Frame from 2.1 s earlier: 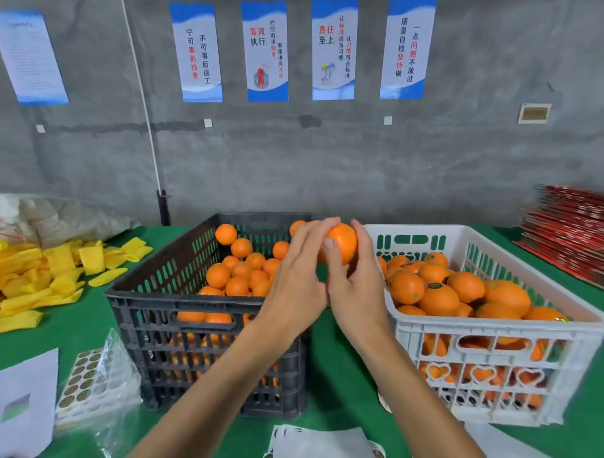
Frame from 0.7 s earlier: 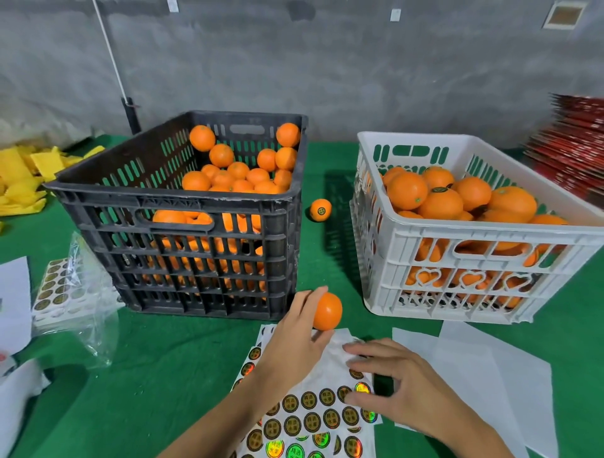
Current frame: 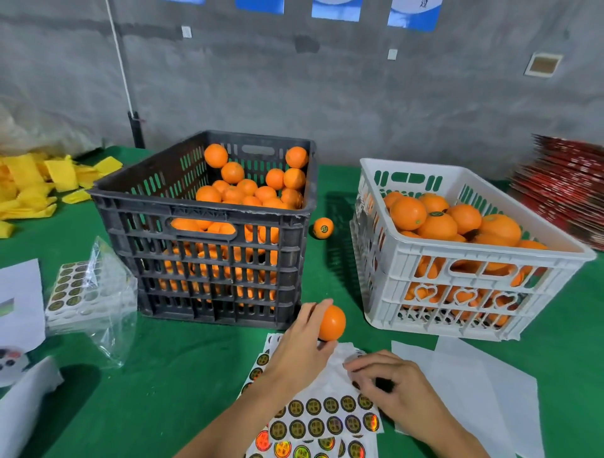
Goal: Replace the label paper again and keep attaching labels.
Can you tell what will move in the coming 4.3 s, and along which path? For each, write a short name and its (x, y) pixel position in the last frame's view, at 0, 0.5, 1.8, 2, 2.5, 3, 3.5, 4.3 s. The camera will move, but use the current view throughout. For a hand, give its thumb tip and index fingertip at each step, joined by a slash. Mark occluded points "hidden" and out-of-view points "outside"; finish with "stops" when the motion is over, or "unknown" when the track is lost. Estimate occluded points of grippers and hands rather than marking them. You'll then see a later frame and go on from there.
orange: (329, 323) (330, 323) (327, 319) (326, 320) (327, 320) (326, 320) (346, 275) (433, 197)
sheet of round holographic labels: (326, 397) (325, 395) (330, 395) (330, 393) (329, 395) (328, 391) (328, 379) (328, 379)
left hand: (337, 340)/(334, 301) (337, 339)/(334, 300) (340, 339)/(335, 301) (341, 339)/(333, 301) (340, 339)/(331, 299) (338, 340)/(330, 299) (360, 298)/(352, 248) (347, 146)/(349, 131)
right hand: (355, 379)/(348, 378) (348, 391)/(347, 383) (348, 406)/(357, 389) (344, 400)/(356, 391) (348, 391)/(359, 395) (359, 369)/(364, 386) (377, 271)/(373, 271) (366, 152)/(368, 142)

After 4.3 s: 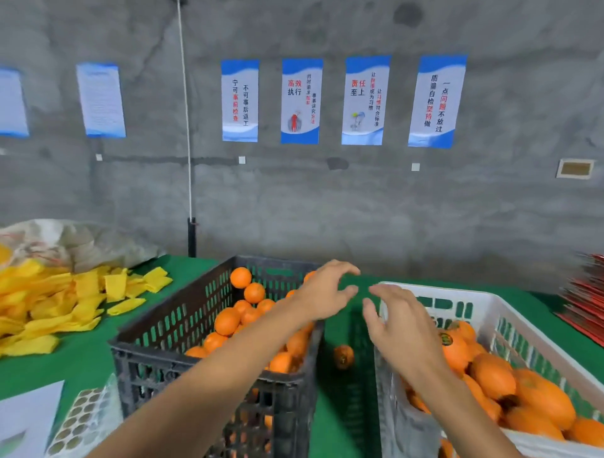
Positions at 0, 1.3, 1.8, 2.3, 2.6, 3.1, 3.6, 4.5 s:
orange: hidden (294, 341) (292, 331) stops
left hand: (352, 289)/(355, 273) (299, 364)/(300, 335) (298, 354)/(296, 330) (298, 355)/(295, 329) (299, 356)/(295, 330) (298, 355)/(295, 326) (299, 356)/(295, 327) (304, 354)/(298, 318)
right hand: (367, 304)/(370, 291) (346, 400)/(337, 378) outside outside outside outside outside (341, 421)/(332, 395)

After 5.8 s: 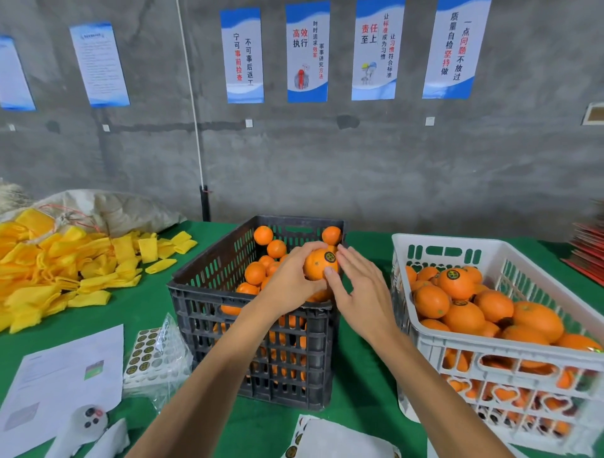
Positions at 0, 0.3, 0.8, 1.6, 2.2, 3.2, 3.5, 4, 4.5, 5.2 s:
orange: (321, 264) (397, 239) (493, 281) stops
orange: hidden hidden hidden (279, 244) (347, 342) (323, 441) (325, 443) (317, 435) (319, 440) (320, 430)
sheet of round holographic labels: (344, 442) (344, 442) (344, 442) (344, 442) (344, 442) (344, 442) outside outside outside outside
round holographic label: (329, 257) (401, 236) (433, 253) (483, 281) stops
left hand: (331, 281)/(327, 245) (392, 265)/(384, 212) (261, 289)/(253, 269) (278, 259)/(281, 240) (364, 362)/(355, 313) outside/(327, 411) outside/(328, 414) (336, 454)/(315, 407) outside/(322, 413) (344, 456)/(320, 401)
right hand: (327, 270)/(338, 247) (388, 243)/(412, 216) (337, 236)/(345, 217) (293, 253)/(296, 242) (361, 373)/(361, 326) outside outside outside outside (365, 411)/(336, 401)

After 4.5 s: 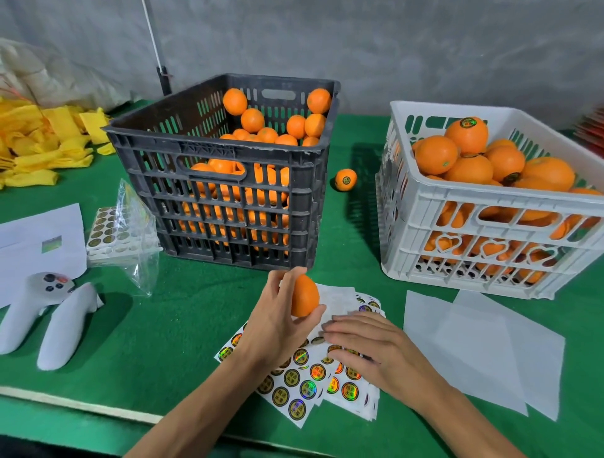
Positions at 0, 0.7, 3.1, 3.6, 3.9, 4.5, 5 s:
orange: (302, 296) (304, 287) hidden (585, 183) stops
orange: hidden hidden hidden (346, 113) (347, 248) (305, 277) (303, 277)
left hand: (325, 310)/(306, 270) (328, 301)/(304, 256) unknown
right hand: (330, 350)/(323, 331) (355, 258)/(322, 255) (282, 104)/(283, 109) (346, 79)/(331, 52) (346, 235)/(342, 214) (329, 347)/(319, 312) (331, 337)/(326, 315)

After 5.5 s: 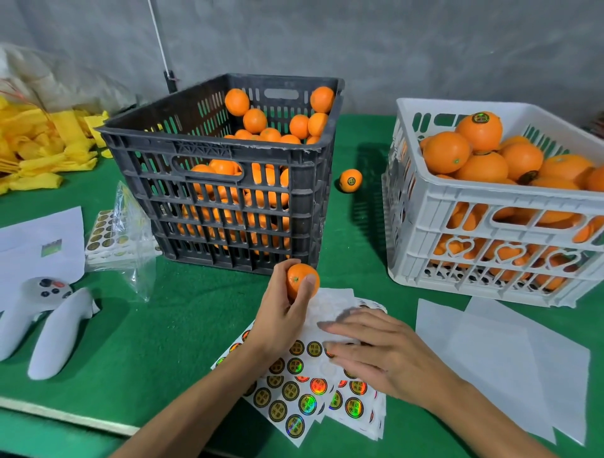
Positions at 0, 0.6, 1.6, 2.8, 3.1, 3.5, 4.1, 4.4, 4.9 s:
orange: (302, 281) (335, 249) (459, 119) (436, 134) stops
orange: hidden hidden hidden hidden (320, 64) (378, 210) (342, 263) stops
sheet of round holographic labels: (321, 326) (319, 310) (319, 310) (319, 310) (319, 310) (319, 310) (319, 310) (308, 313) (312, 317)
round holographic label: hidden (350, 244) hidden (437, 130) stops
left hand: (311, 276)/(305, 263) (351, 221)/(353, 221) (423, 42)/(422, 62) (235, 152)/(242, 140) (322, 75)/(318, 28) (367, 237)/(388, 178) (343, 274)/(347, 238) (344, 273)/(344, 236) (341, 279)/(342, 239)
right hand: (332, 357)/(325, 342) (394, 215)/(351, 220) (456, 82)/(471, 54) (292, 95)/(287, 97) (322, 46)/(335, 29) (363, 215)/(383, 169) (346, 347)/(335, 307) (342, 327)/(337, 311) (349, 294)/(338, 293)

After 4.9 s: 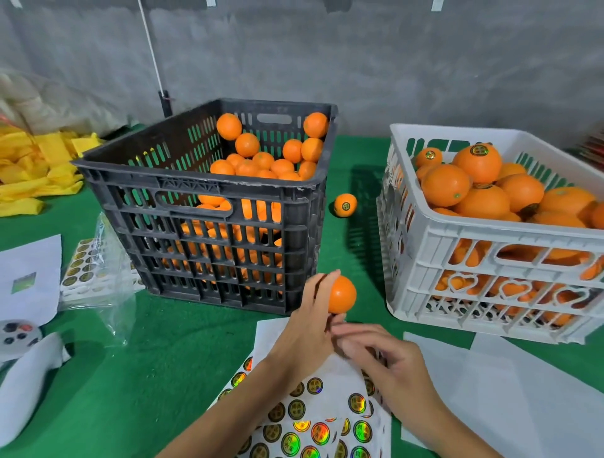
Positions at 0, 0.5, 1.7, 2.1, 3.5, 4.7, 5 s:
orange: (339, 295) (341, 291) (494, 97) (507, 137) (507, 137) hidden hidden
orange: hidden hidden hidden hidden (274, 92) (275, 323) (275, 320)
left hand: (337, 315)/(338, 273) (351, 311)/(349, 268) (462, 117)/(496, 53) (269, 176)/(268, 137) (279, 113)/(280, 88) (282, 342)/(282, 299) (281, 340)/(278, 295)
right hand: (347, 340)/(335, 338) (355, 279)/(348, 268) (486, 112)/(486, 84) (331, 129)/(332, 115) (282, 105)/(286, 103) (291, 393)/(282, 352) (296, 396)/(287, 357)

